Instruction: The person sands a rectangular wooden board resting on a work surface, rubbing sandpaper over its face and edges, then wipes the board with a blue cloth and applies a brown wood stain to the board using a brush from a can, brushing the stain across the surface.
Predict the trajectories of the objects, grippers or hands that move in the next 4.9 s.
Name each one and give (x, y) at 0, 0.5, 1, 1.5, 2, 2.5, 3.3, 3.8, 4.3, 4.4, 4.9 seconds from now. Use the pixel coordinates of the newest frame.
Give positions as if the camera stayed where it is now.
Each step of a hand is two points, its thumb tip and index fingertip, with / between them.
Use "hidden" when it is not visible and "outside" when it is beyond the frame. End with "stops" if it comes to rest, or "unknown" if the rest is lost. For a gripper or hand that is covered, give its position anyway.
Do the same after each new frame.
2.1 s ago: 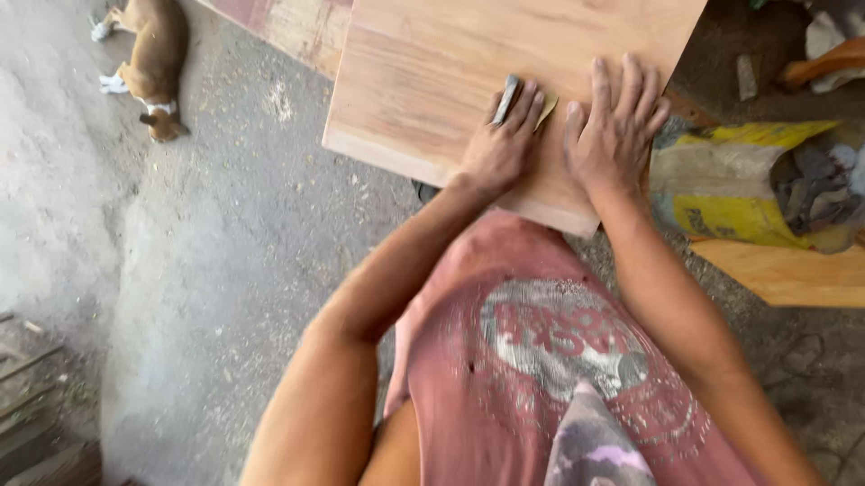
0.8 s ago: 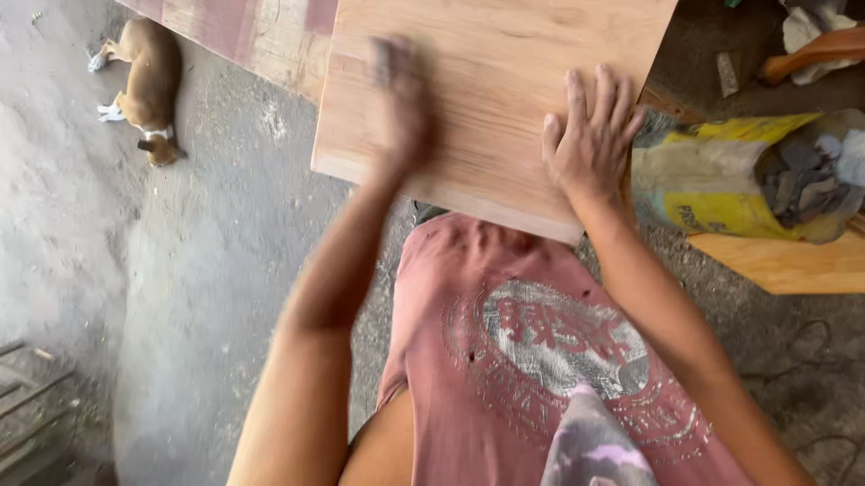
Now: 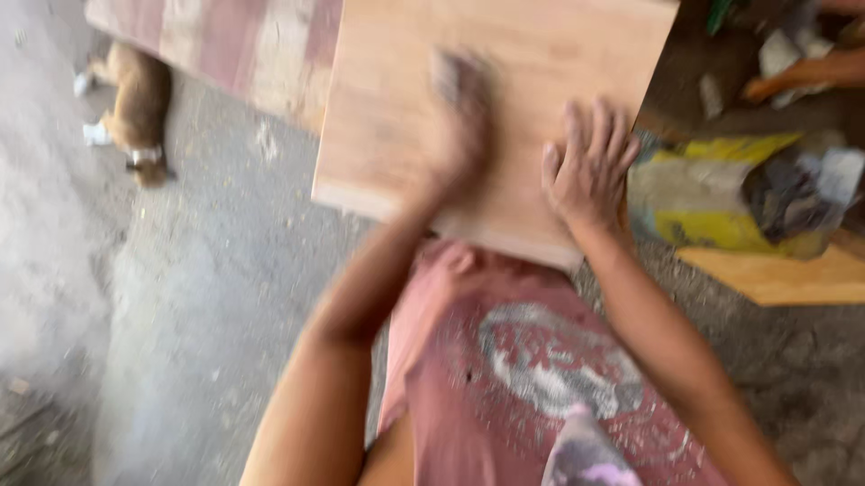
folded sandpaper: (459, 74) (567, 108) (560, 68) outside outside outside (563, 48) (405, 10) (437, 44) outside (492, 93)
left hand: (467, 105)/(483, 69) (542, 128)/(555, 87) (556, 96)/(597, 55) (452, 34)/outside (459, 0)/outside outside (541, 63)/(576, 59) (423, 41)/(456, 36) (456, 60)/(487, 47) (417, 51)/(445, 40) (479, 120)/(511, 117)
right hand: (553, 147)/(577, 106) (581, 143)/(598, 114) (575, 182)/(633, 172) (575, 179)/(629, 173) (567, 184)/(621, 178) (562, 179)/(612, 174) (563, 179)/(605, 174) (569, 173)/(604, 171) (578, 175)/(609, 171) stops

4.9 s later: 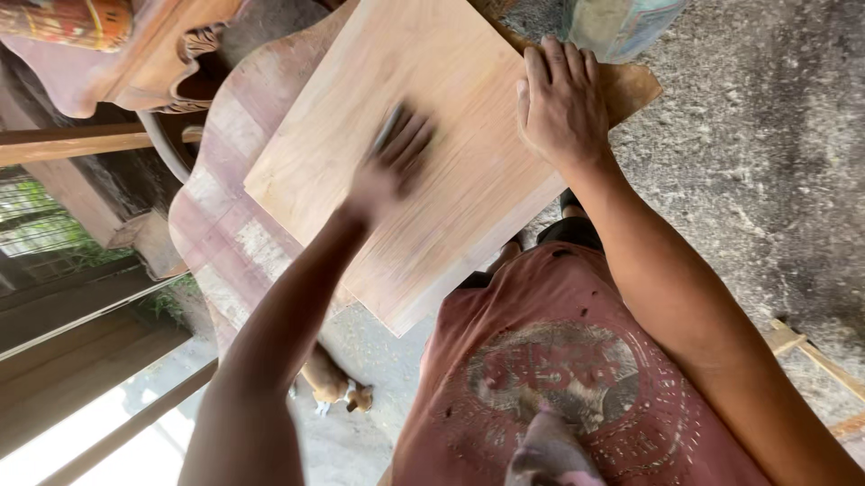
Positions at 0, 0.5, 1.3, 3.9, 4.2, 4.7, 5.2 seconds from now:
folded sandpaper: (401, 132) (464, 39) (363, 159) (550, 111) (480, 214) (391, 290) (481, 255)
left hand: (419, 153)/(430, 124) (469, 83)/(474, 60) (394, 176)/(406, 147) (565, 128)/(571, 105) (505, 225)/(508, 198) (407, 298)/(407, 274) (465, 260)/(479, 257)
right hand: (520, 79)/(533, 51) (524, 85)/(533, 57) (529, 80)/(536, 53) (557, 58)/(563, 52) (550, 51)/(573, 63) (549, 53)/(561, 58) (542, 190)/(524, 152)

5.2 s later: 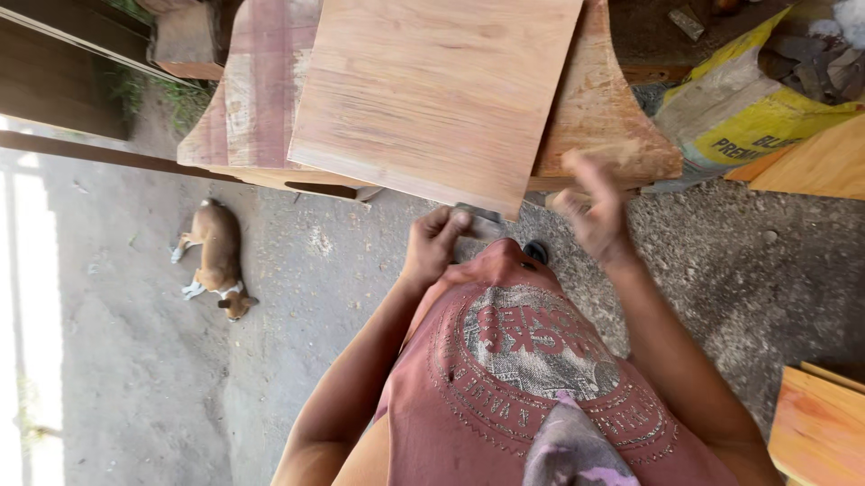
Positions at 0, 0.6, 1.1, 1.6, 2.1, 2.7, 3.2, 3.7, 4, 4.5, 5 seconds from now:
rectangular wooden board: (432, 88) (432, 88) (468, 58) (501, 86) (525, 106) (502, 94) stops
folded sandpaper: (476, 220) (469, 89) (763, 245) (649, 292) (672, 305) (522, 137) outside outside outside hidden hidden
blue cloth: hidden hidden hidden hidden hidden hidden hidden outside outside (356, 70) (184, 271)
left hand: (461, 216)/(470, 223) (381, 184)/(376, 131) (362, 73)/(371, 65) unknown
right hand: (561, 195)/(568, 162) (474, 108)/(468, 96) (724, 261)/(731, 258) (643, 299)/(640, 303) (671, 312)/(668, 310) (533, 153)/(550, 137) unknown

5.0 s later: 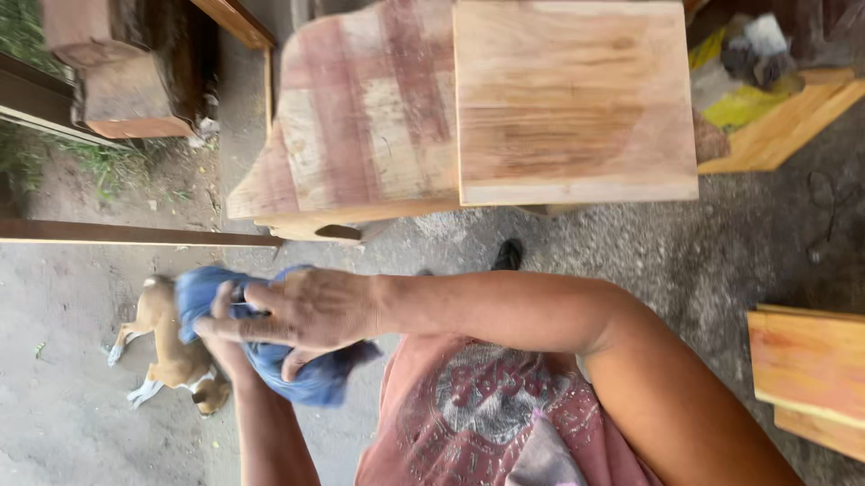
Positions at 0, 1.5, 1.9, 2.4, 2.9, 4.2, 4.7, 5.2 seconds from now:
rectangular wooden board: (574, 101) (574, 101) (574, 101) (612, 60) (535, 98) stops
blue cloth: (270, 337) (859, 381) (707, 322) (517, 248) hidden outside outside outside
left hand: (220, 278)/(243, 256) (512, 256)/(514, 207) (531, 217)/(546, 185) (503, 114)/(538, 82) (439, 203)/(457, 170) (508, 130)/(471, 100) outside outside
right hand: (317, 367)/(262, 327) (818, 387)/(843, 398) (841, 420)/outside (582, 259)/(587, 244) unknown

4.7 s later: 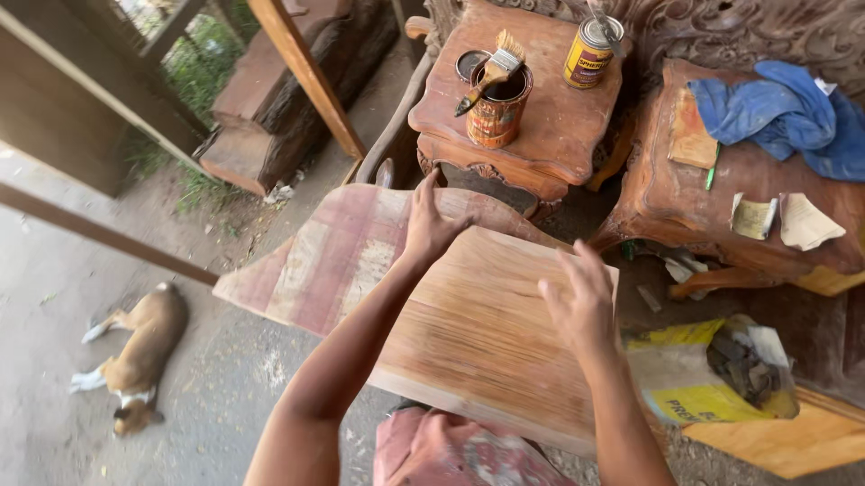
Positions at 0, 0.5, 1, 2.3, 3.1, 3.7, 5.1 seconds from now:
open orange can of wood stain: (497, 105) (497, 105) (501, 101) (434, 385) (427, 362) (437, 375) (396, 327)
paintbrush with yellow handle: (492, 72) (492, 72) (490, 76) (401, 441) (422, 383) (434, 398) (571, 366)
left hand: (477, 217)/(432, 168) (525, 145)/(475, 87) (524, 129)/(484, 75) (464, 415)/(422, 341) (449, 393)/(408, 320) (454, 399)/(412, 335) (405, 362)/(376, 294)
right hand: (545, 282)/(561, 252) (584, 415)/(613, 391) (569, 387)/(595, 359) (440, 384)/(431, 372) (440, 368)/(440, 350) (444, 379)/(444, 360) (579, 362)/(584, 361)

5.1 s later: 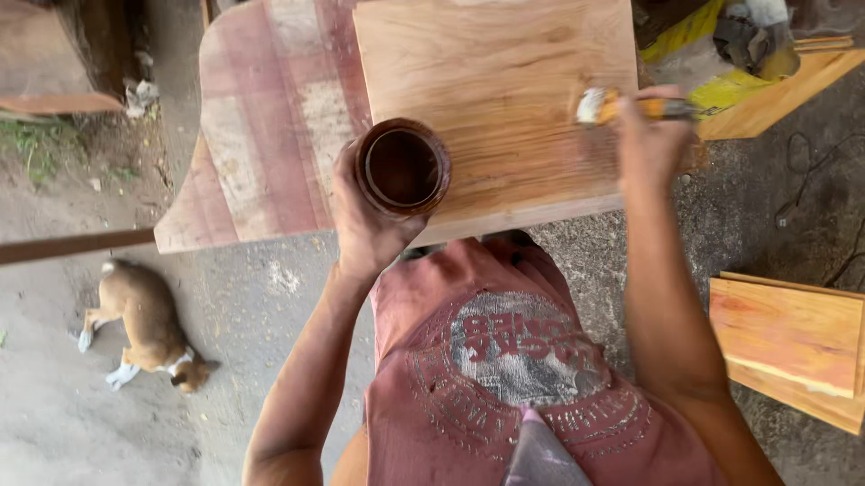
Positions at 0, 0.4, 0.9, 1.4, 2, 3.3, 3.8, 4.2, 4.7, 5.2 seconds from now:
open orange can of wood stain: (401, 169) (350, 163) (360, 157) (362, 152) (375, 142) (333, 173) (317, 190) (307, 183) (302, 184) (312, 177)
paintbrush with yellow handle: (629, 107) (615, 91) (620, 8) outside outside (431, 5) outside (406, 60) (509, 107) (429, 99)
left hand: (429, 203)/(353, 142) (389, 199)/(302, 142) (402, 193)/(309, 140) (405, 186)/(311, 134) (415, 179)/(324, 123) (381, 201)/(280, 165) (359, 214)/(261, 188) (351, 209)/(256, 175) (345, 212)/(254, 177) (350, 208)/(261, 167)
right hand: (617, 102)/(623, 98) (593, 87)/(592, 86) (571, 2)/(576, 13) outside outside outside/(427, 0) (386, 15)/(382, 14) (409, 72)/(409, 73) (467, 107)/(474, 113) (435, 89)/(443, 90)

